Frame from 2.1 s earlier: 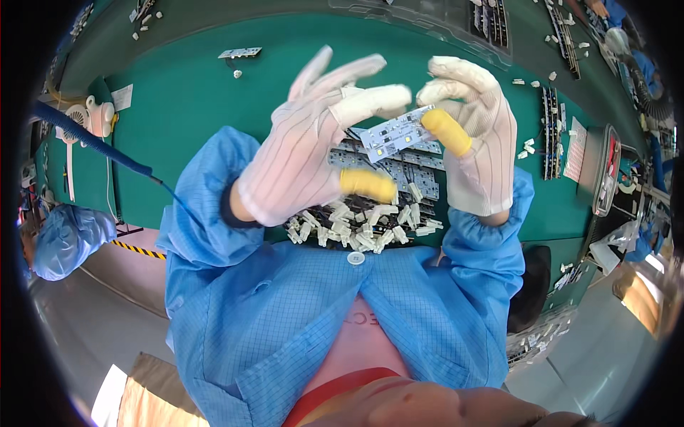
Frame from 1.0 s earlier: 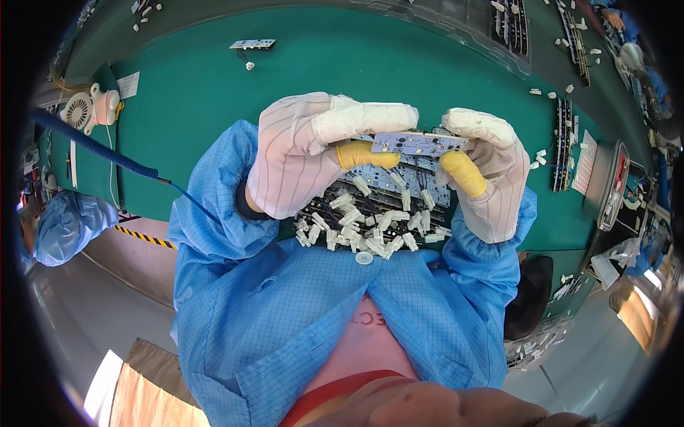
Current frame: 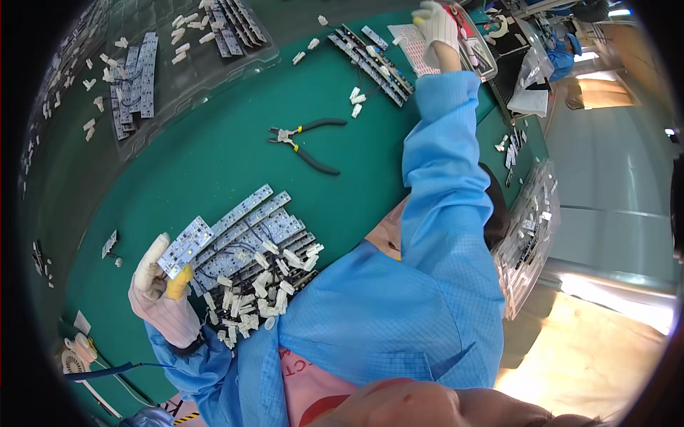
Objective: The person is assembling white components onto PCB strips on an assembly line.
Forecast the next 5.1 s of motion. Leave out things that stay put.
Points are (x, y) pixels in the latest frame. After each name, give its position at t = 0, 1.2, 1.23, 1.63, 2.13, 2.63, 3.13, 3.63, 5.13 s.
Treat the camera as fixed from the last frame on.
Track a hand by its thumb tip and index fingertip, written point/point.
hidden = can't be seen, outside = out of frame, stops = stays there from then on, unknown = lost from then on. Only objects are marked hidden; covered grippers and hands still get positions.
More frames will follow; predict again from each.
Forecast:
small white LED circuit board: (185, 247) (208, 184) (213, 183) (204, 217) (218, 218) (413, 48) hidden hidden hidden
left hand: (182, 263)/(155, 242) (207, 225)/(179, 190) (215, 220)/(186, 183) (217, 224)/(190, 196) (220, 225)/(204, 200) (215, 246)/(161, 179) (182, 217)/(171, 184) (229, 230)/(230, 213) (233, 232)/(229, 209)
right hand: (405, 21)/(406, 4) (306, 69)/(287, 3) (273, 130)/(248, 39) (216, 219)/(173, 159) (216, 228)/(189, 179) (457, 72)/(427, 48) (543, 135)/(547, 138) (284, 7)/(303, 0) outside

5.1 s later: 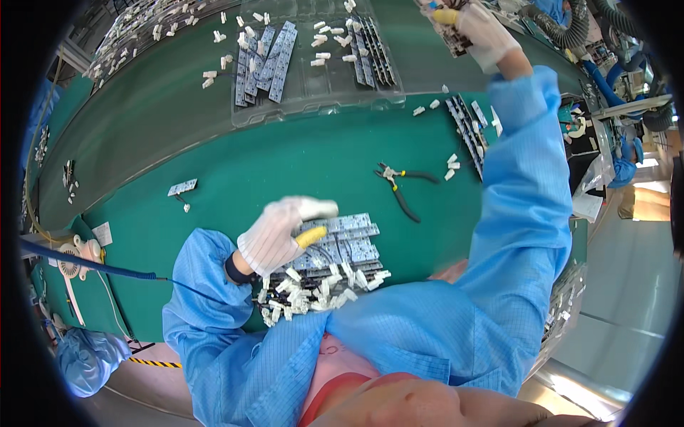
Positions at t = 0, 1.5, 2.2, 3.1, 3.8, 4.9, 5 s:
bunch of wired PCB strips: (449, 26) hidden (315, 193) (309, 200) stops
small bundle of wired PCB strips: (467, 132) (467, 132) (471, 125) (298, 163) (316, 164) stops
right hand: (441, 27)/(435, 4) (501, 103)/(500, 87) (468, 156)/(480, 117) (348, 162)/(304, 146) (403, 137)/(389, 114) (422, 114)/(417, 104) (424, 117)/(418, 106)

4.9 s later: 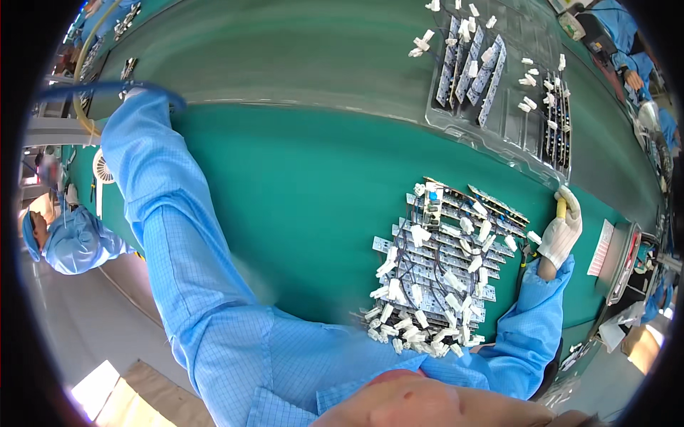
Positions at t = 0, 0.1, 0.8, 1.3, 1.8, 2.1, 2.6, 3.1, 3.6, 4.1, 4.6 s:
medium LED strip with two wired plugs: hidden hidden hidden (483, 188) (483, 188) (484, 190) (491, 254) (476, 263) (477, 269) (471, 270) (464, 275)
left hand: (153, 79)/(147, 80) (150, 85)/(143, 88) (170, 54)/(157, 46) (437, 214)/(453, 187) (419, 227)/(431, 143) (421, 196)/(436, 145) (441, 281)/(464, 231) (438, 310)/(447, 255) (433, 313)/(449, 267) (427, 301)/(437, 254) (425, 308)/(435, 252)
right hand: (563, 201)/(561, 186) (563, 204)/(561, 189) (559, 207)/(555, 188) (562, 225)/(559, 201) (514, 202)/(516, 195) (506, 217)/(506, 194) (498, 295)/(548, 246) (535, 285)/(530, 243) (530, 296)/(530, 250) (524, 309)/(532, 262) (515, 317)/(531, 271)

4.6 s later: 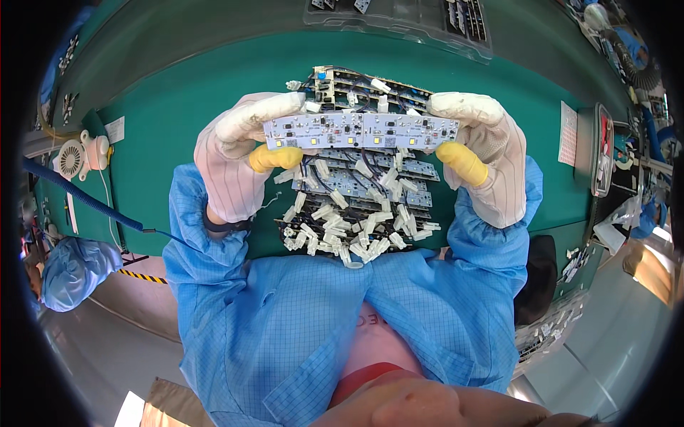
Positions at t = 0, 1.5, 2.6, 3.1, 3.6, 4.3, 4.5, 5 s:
medium LED strip with two wired plugs: (361, 131) (359, 136) (364, 138) (354, 135) (359, 151) (355, 136) (356, 136) (364, 127)
left hand: (302, 157)/(293, 93) (289, 145)/(287, 99) (302, 171)/(299, 103) (294, 177)/(298, 107) (310, 162)/(304, 114) (309, 181)/(306, 113) (319, 173)/(309, 110) (300, 121)/(285, 85)
right hand: (437, 158)/(438, 101) (428, 180)/(432, 111) (442, 171)/(440, 111) (447, 158)/(435, 103) (446, 196)/(458, 143) (456, 149)/(443, 96) (455, 147)/(450, 90) (427, 183)/(425, 108)

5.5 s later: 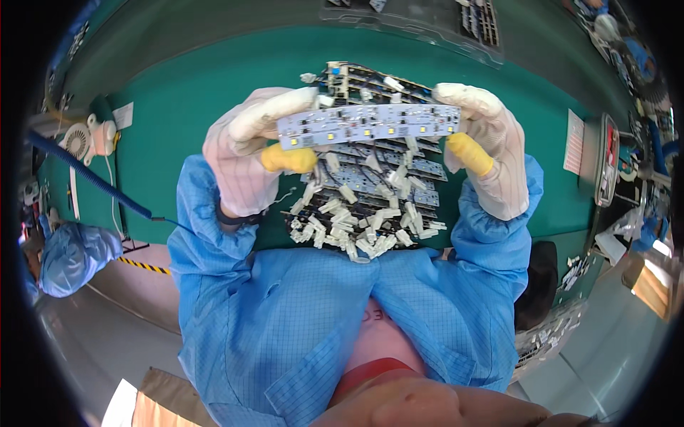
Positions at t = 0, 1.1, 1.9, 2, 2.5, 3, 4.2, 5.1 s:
medium LED strip with two wired plugs: (370, 123) (370, 118) (197, 85) stops
long LED strip with three wired plugs: hidden hidden (390, 41) (384, 53) (375, 99) (366, 99) (377, 109) (376, 96)
left hand: (314, 151)/(301, 85) (294, 114)/(307, 90) (183, 74)/(185, 48) (215, 58)/(265, 39) (303, 85)/(335, 71) (313, 144)/(311, 87) (282, 126)/(270, 68) (278, 110)/(262, 61)
right hand: (450, 143)/(441, 96) (465, 114)/(429, 136) (442, 72)/(443, 60) (476, 79)/(475, 63) (465, 107)/(473, 85) (488, 95)/(475, 76) (485, 133)/(474, 97) (506, 132)/(469, 82)

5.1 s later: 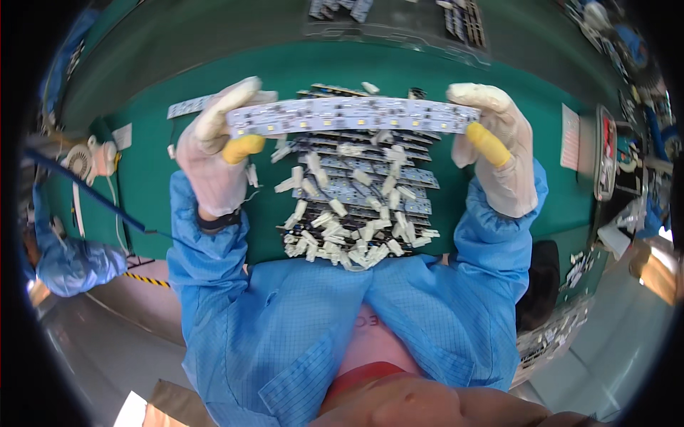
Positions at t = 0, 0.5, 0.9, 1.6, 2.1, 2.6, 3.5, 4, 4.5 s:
long LED strip with three wired plugs: (355, 114) (354, 103) (352, 104) (360, 103) (318, 100) (210, 87) (205, 92) stops
short LED board with blue capacitor: (416, 95) (416, 95) hidden hidden hidden (424, 107) (367, 139) (364, 147) (363, 148)
left hand: (266, 131)/(249, 84) (265, 104)/(256, 68) (252, 136)/(274, 100) (240, 97)/(262, 79) (226, 89)/(243, 74) (166, 90)/(157, 77) (360, 174)/(351, 123) (347, 176)/(338, 121) (341, 172)/(334, 121)
right hand: (489, 139)/(453, 89) (477, 146)/(452, 94) (483, 105)/(451, 80) (482, 98)/(446, 115) (442, 136)/(432, 89) (440, 95)/(423, 81) (397, 155)/(384, 112) (392, 174)/(385, 112) (389, 182)/(384, 118)

